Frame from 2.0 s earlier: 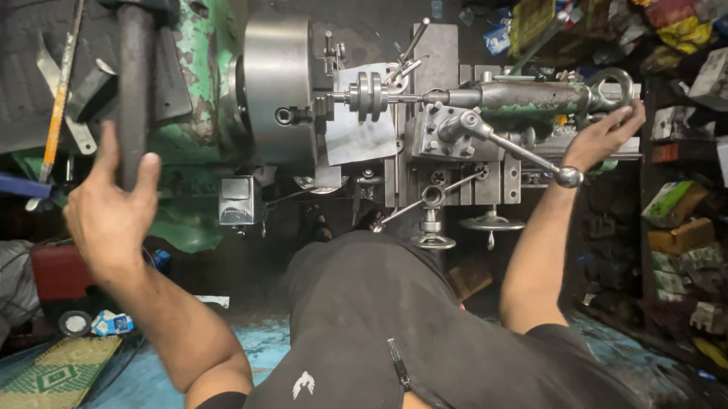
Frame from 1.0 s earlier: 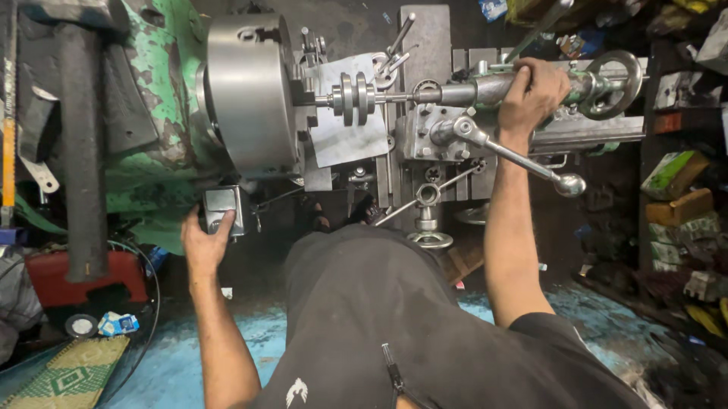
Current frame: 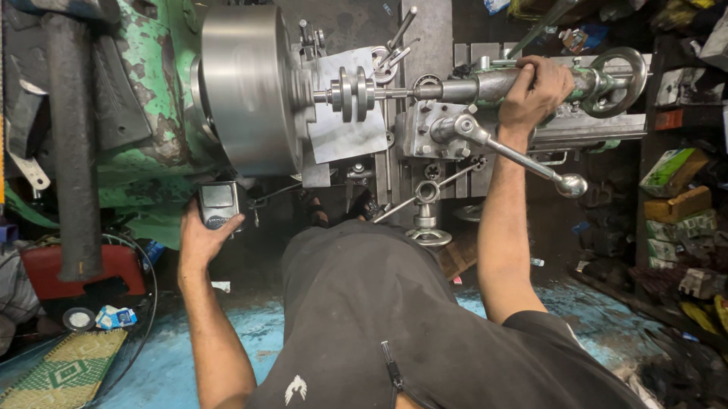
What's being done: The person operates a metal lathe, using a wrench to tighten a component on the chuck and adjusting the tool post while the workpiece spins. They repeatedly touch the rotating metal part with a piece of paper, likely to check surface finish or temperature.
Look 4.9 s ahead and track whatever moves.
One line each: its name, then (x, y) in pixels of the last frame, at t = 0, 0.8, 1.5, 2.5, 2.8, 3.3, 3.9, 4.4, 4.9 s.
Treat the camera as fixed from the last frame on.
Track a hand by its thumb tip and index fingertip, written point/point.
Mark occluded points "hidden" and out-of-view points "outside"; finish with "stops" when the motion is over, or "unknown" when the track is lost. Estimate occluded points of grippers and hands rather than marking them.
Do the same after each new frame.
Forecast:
left hand: (243, 216)/(207, 193) (243, 213)/(205, 195) (247, 209)/(202, 198) (247, 213)/(201, 201) (248, 213)/(201, 200) (249, 215)/(206, 208) (198, 224)/(192, 217) (267, 193)/(255, 179) (299, 219)/(295, 209)
right hand: (528, 63)/(519, 65) (527, 64)/(520, 65) (533, 56)/(524, 55) (550, 68)/(536, 59) (554, 66)/(538, 58) (553, 68)/(538, 55) (544, 53)/(536, 38) (501, 88)/(513, 62) (400, 211)/(390, 208)

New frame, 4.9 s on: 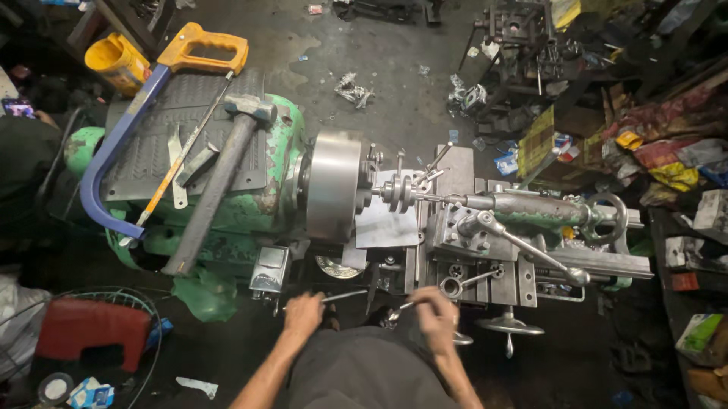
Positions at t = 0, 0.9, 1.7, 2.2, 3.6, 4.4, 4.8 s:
steel T-handle chuck key: (344, 297) (530, 312) (533, 208) (542, 210) stops
left hand: (327, 301)/(325, 292) (320, 258)/(322, 253) (380, 271)/(382, 269) (349, 282)/(349, 277) (290, 296)/(266, 280) (279, 299)/(248, 276) (280, 294)/(255, 273)
right hand: (425, 300)/(417, 295) (509, 318)/(512, 324) (520, 211)/(519, 207) (527, 220)/(531, 225) (527, 213)/(528, 218) (531, 222)/(532, 224) (530, 216)/(531, 220)

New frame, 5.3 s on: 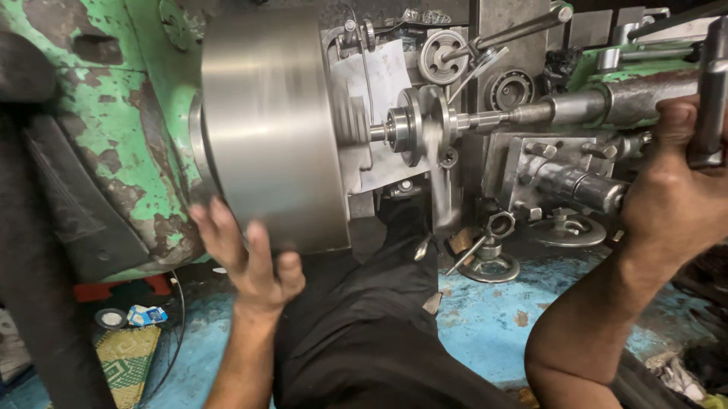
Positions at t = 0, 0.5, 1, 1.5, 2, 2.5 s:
left hand: (288, 254)/(259, 221) (261, 139)/(245, 64) (226, 114)/(227, 41) (221, 115)/(238, 51) stops
right hand: (666, 135)/(664, 123) (676, 124)/(656, 134) (684, 127)/(660, 117) (689, 133)/(647, 139) (690, 139)/(649, 157) (689, 144)/(651, 139)

